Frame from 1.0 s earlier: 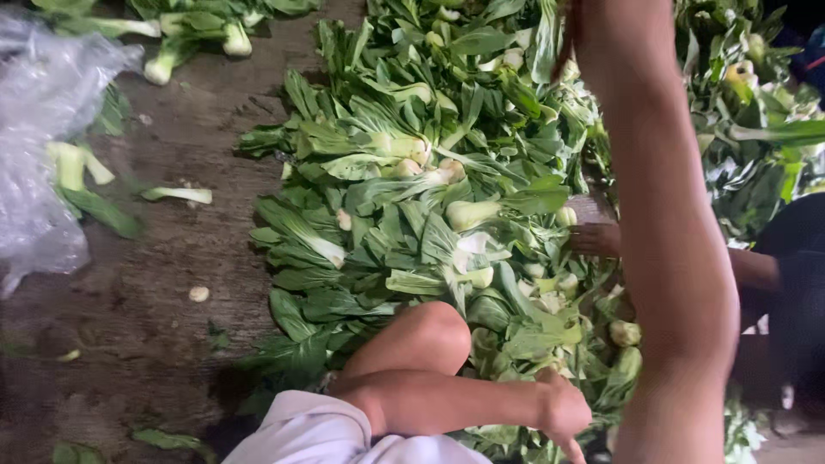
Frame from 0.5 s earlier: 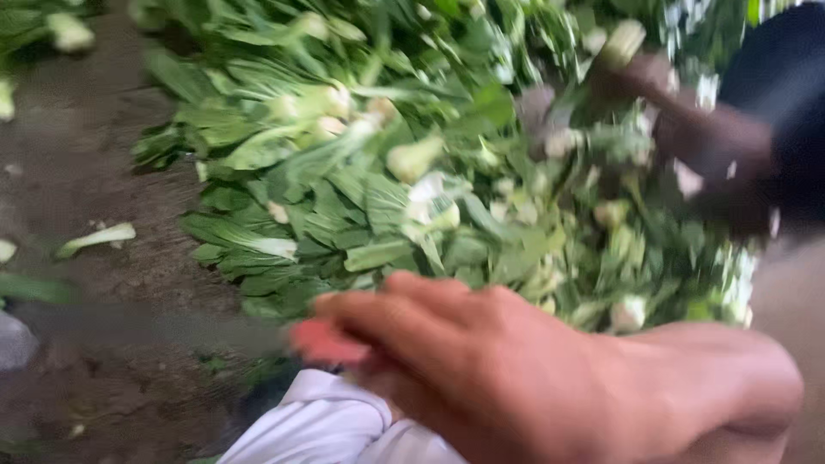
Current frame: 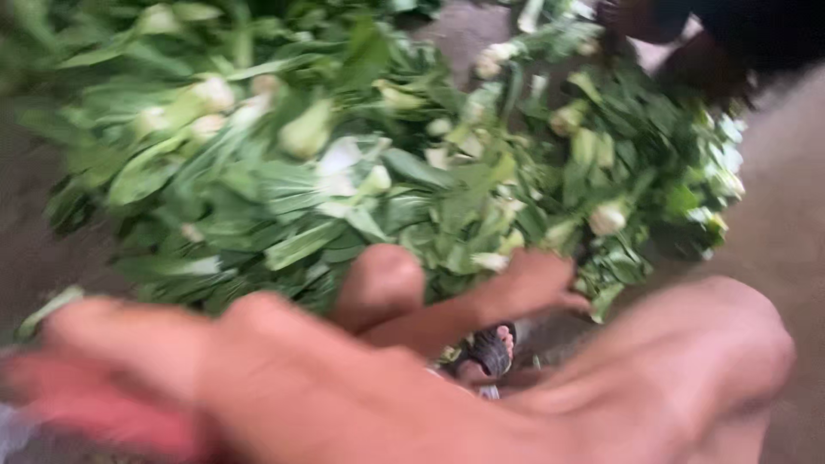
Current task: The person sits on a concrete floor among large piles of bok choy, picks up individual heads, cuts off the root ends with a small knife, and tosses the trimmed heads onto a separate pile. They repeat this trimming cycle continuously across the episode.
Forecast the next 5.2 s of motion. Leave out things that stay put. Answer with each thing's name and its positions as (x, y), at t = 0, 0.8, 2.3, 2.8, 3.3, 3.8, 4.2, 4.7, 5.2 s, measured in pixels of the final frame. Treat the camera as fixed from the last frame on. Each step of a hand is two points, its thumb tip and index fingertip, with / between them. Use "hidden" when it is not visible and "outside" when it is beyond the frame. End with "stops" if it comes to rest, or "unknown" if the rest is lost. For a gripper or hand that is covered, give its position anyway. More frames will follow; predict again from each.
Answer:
red-handled knife: (52, 391) (683, 198) (715, 220) (704, 190) (597, 220) (567, 225) (563, 225) (581, 208) (567, 223)
large bok choy head: (583, 150) (583, 150) (594, 151) (629, 134) (564, 196) (554, 204) (551, 213) (557, 237) (554, 234)
left hand: (584, 313)/(556, 284) (509, 210)/(497, 189) (605, 170)/(576, 164) (624, 171)/(615, 120) (570, 227)/(545, 175) (555, 230)/(542, 186) (544, 236)/(540, 189) (554, 262)/(552, 215) (546, 263)/(550, 216)
right hand: (217, 452)/(93, 330) (690, 201)/(678, 185) (720, 217)/(715, 209) (701, 194)/(679, 188) (629, 212)/(600, 224) (592, 214)/(577, 228) (588, 212)/(574, 230) (613, 198)/(589, 216) (593, 208)/(581, 229)

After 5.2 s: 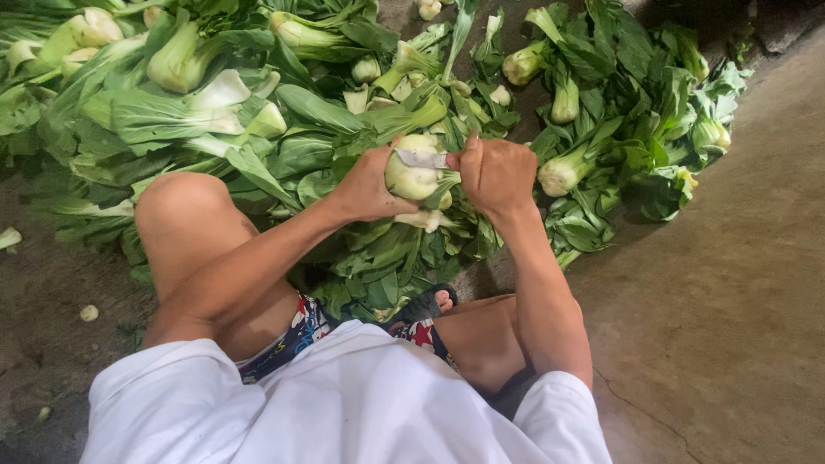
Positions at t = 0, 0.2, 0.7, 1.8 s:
red-handled knife: (445, 160) (493, 127) (475, 128) hidden
large bok choy head: (414, 168) (410, 172) (439, 164) (659, 202)
left hand: (420, 207)/(424, 151) (419, 206)/(420, 149) (385, 188)/(394, 157) (562, 204)/(572, 175)
right hand: (466, 138)/(467, 169) (506, 119)/(505, 154) (442, 185)/(471, 136) (755, 235)/(738, 207)

